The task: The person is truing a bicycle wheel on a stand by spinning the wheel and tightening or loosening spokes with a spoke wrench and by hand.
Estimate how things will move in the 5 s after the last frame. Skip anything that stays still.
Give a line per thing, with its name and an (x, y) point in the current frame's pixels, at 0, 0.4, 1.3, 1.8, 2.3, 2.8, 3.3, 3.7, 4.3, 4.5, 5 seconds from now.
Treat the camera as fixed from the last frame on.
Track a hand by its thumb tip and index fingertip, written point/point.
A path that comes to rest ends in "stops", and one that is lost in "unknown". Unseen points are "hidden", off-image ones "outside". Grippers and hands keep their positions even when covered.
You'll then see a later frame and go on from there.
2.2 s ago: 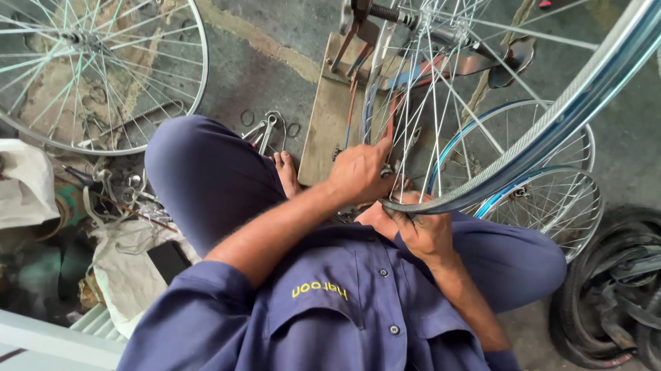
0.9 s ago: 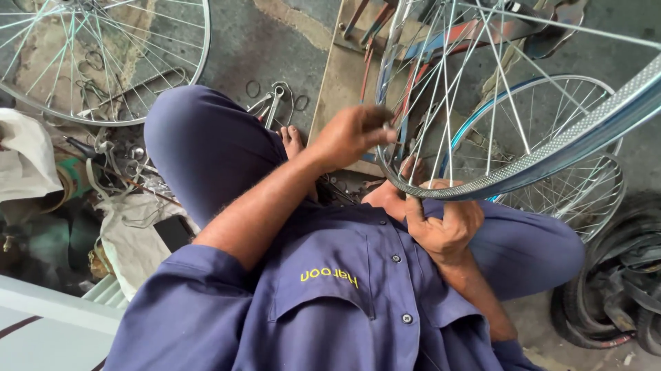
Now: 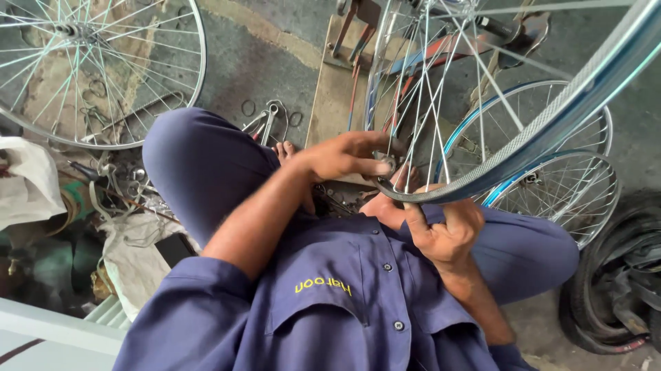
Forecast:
blue-rimmed spoked bicycle wheel: (485, 72) (496, 67) (487, 76) (482, 79) (434, 91) (453, 77) (445, 67) (448, 47) (501, 61) (496, 88) (473, 105)
small round metal spoke wrench: (387, 166) (398, 156) (385, 142) (390, 145) (377, 120) (385, 120) (377, 118) (371, 118) (388, 127) (394, 130) (409, 137)
left hand: (390, 171)/(399, 151) (405, 166)/(389, 133) (388, 147)/(392, 130) (389, 159)/(393, 135) (382, 131)/(383, 109) (382, 129)/(377, 111) (376, 123)/(363, 106) (367, 104)/(359, 92) (465, 185)/(464, 82) (459, 212)/(476, 139) (355, 195)/(363, 172)
right hand: (408, 198)/(423, 192) (386, 188)/(400, 186) (403, 188)/(412, 188) (401, 183)/(411, 180) (398, 166)/(403, 148) (389, 124)/(383, 108) (379, 114)/(376, 106) (375, 120)/(373, 112) (404, 137)/(409, 126) (416, 137)/(420, 128) (411, 138)/(415, 131)

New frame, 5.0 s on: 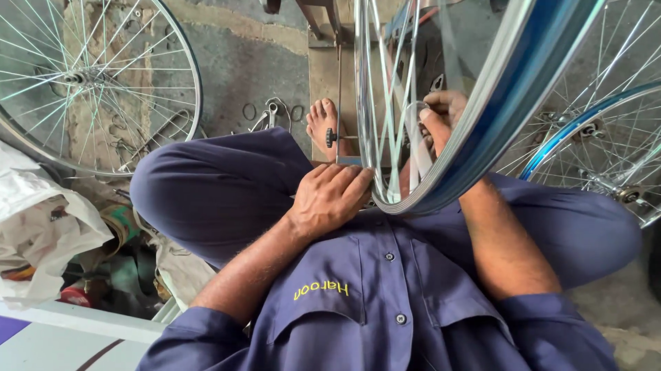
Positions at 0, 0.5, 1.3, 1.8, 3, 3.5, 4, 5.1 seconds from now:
blue-rimmed spoked bicycle wheel: (454, 82) (454, 82) (390, 72) (483, 80) (471, 50) (481, 47) (458, 38) (465, 37)
small round metal spoke wrench: (423, 111) (419, 116) (412, 122) (402, 149) hidden (416, 138) (425, 125) (410, 135)
left hand: (367, 191)/(368, 168) (365, 191)/(366, 170) (346, 141)/(343, 115) (406, 129)/(395, 84) (408, 135)/(394, 121) (405, 129)/(393, 117) (392, 114)/(388, 95) (397, 117)/(390, 100)
right hand: (425, 113)/(429, 103) (407, 137)/(402, 132) (410, 131)/(407, 124) (407, 156)/(406, 135) (401, 171)/(410, 156) (407, 140)/(406, 119) (422, 129)/(415, 111) (411, 132)/(406, 120)

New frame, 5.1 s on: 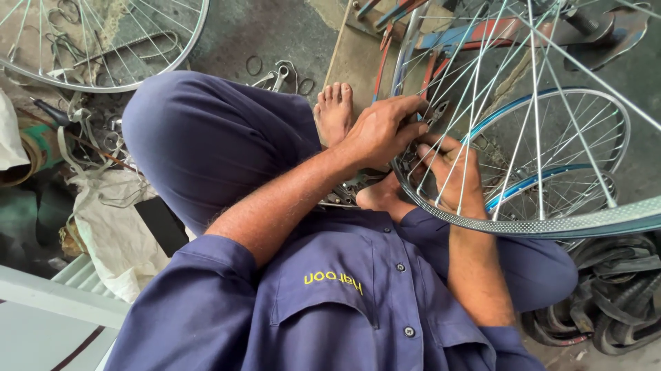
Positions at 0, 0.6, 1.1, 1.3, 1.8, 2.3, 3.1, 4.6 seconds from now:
blue-rimmed spoked bicycle wheel: (527, 88) (529, 80) (520, 93) (520, 97) (514, 99) (528, 93) (540, 73) (526, 101)
small round metal spoke wrench: (416, 153) (411, 157) (410, 126) (416, 146) (412, 152) (422, 152) (429, 187) (425, 184)
left hand: (424, 134)/(421, 114) (422, 169)/(414, 142) (422, 147)/(418, 126) (416, 156)/(416, 130) (409, 165)/(422, 138) (428, 167)/(417, 143) (423, 196)/(444, 174) (426, 188)/(435, 171)
right hand: (420, 151)/(416, 137) (409, 188)/(420, 180) (424, 203)/(439, 196) (428, 199)/(440, 193) (432, 204)/(445, 194) (415, 200)/(425, 191) (441, 220)/(455, 206) (429, 217)/(440, 208)

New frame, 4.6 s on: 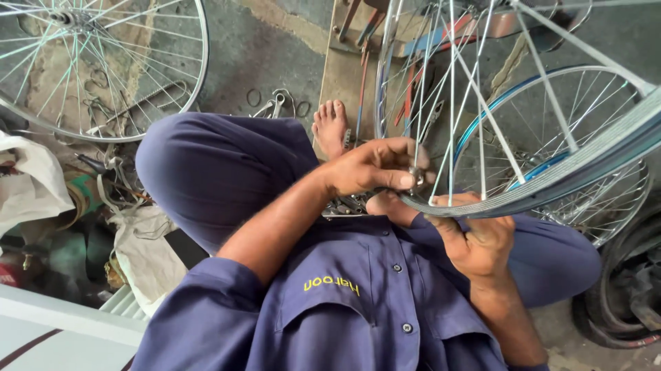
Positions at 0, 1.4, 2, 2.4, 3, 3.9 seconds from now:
blue-rimmed spoked bicycle wheel: (501, 82) (497, 97) (503, 84) (506, 84) (494, 83) (500, 84)
small round metal spoke wrench: (416, 178) (395, 159) (407, 164) (404, 160) stops
left hand: (416, 183)/(425, 165) (404, 172)/(402, 145) (419, 175)/(411, 149) (422, 174)/(401, 153) (402, 167)/(403, 142) (406, 174)/(401, 152)
right hand: (427, 210)/(435, 201) (427, 213)/(441, 201) (417, 208)/(426, 196) (409, 207)/(416, 195) (417, 212)/(426, 199) (413, 202)/(418, 191)

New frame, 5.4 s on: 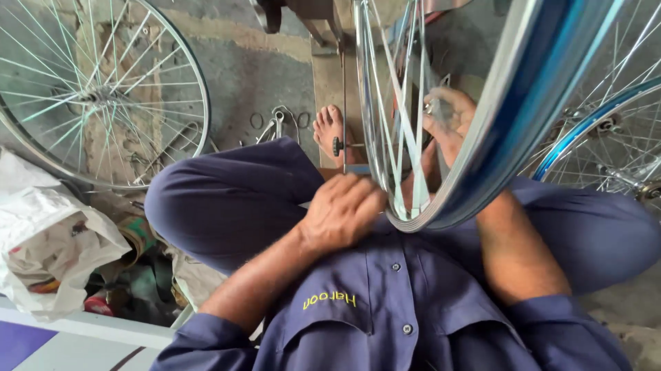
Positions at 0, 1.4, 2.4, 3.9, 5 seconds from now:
blue-rimmed spoked bicycle wheel: (465, 93) (470, 103) (340, 81) (530, 47) outside
small round metal spoke wrench: (430, 107) hidden (403, 144) (423, 133) (434, 117)
left hand: (379, 206)/(385, 189) (369, 189)/(370, 165) (408, 236)/(387, 194) (424, 116)/(414, 75) (422, 121)/(428, 94)
right hand: (423, 120)/(431, 95) (419, 125)/(405, 125) (397, 151)/(394, 132) (429, 138)/(425, 120) (427, 127)/(431, 111)

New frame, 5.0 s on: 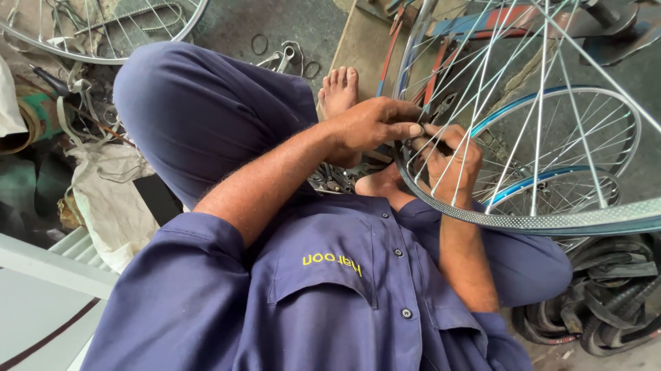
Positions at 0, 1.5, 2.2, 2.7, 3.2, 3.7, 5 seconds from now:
blue-rimmed spoked bicycle wheel: (537, 88) (518, 94) (515, 94) (514, 71) (515, 66) (519, 79) (517, 87)
small round metal spoke wrench: (424, 132) (405, 137) (405, 138) (409, 144) (422, 173) (417, 158) (408, 138)
left hand: (415, 130)/(420, 110) (406, 133)/(407, 120) (412, 145)/(409, 127) (416, 151)/(403, 128) (414, 178)/(438, 163) (421, 109)/(419, 93) (412, 137)/(403, 114)
right hand: (415, 139)/(424, 125) (417, 196)/(432, 188) (428, 196)/(443, 191) (411, 187)/(423, 177) (437, 209)/(446, 197) (424, 156)/(424, 140) (421, 138)/(419, 123)

